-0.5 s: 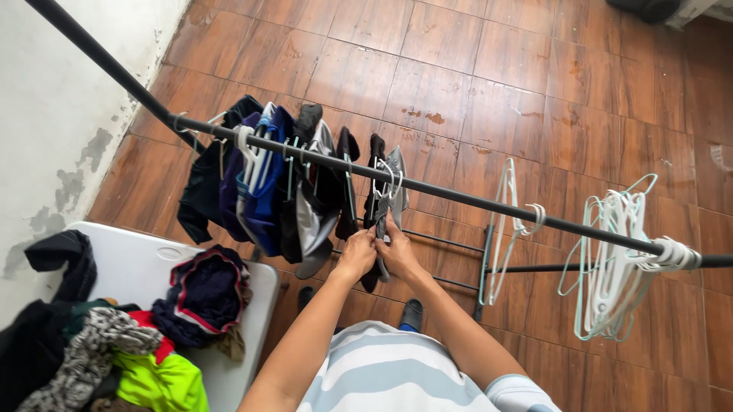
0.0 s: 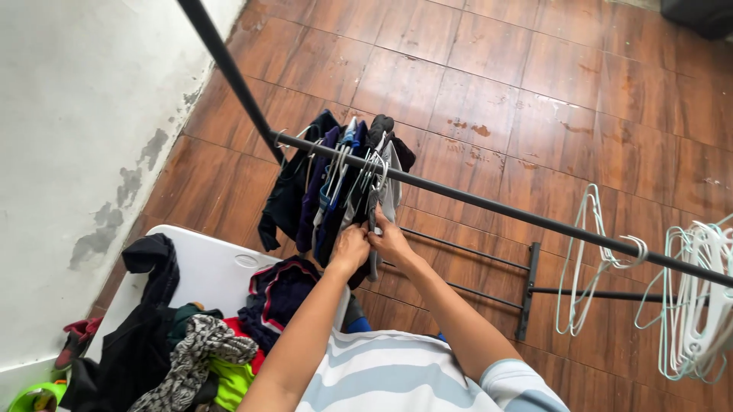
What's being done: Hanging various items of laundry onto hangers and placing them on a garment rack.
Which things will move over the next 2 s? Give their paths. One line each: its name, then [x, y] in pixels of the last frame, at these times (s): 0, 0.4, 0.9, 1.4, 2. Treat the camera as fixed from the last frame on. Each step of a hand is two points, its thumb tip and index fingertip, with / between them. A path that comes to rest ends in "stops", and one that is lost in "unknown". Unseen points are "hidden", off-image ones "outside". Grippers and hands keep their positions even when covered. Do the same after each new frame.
grey garment on white hanger: [386, 195] [379, 195] [419, 210] [421, 212] [431, 238]
black garment on white hanger: [362, 206] [361, 198] [396, 208] [397, 221] [411, 234]
left hand: [369, 237]/[369, 234] [368, 241]/[370, 234] [378, 244]/[387, 230] [383, 257]/[380, 241] [322, 338]/[310, 329]
right hand: [370, 233]/[371, 202] [373, 228]/[373, 227] [400, 237]/[403, 234] [406, 242]/[413, 226] [363, 318]/[356, 311]

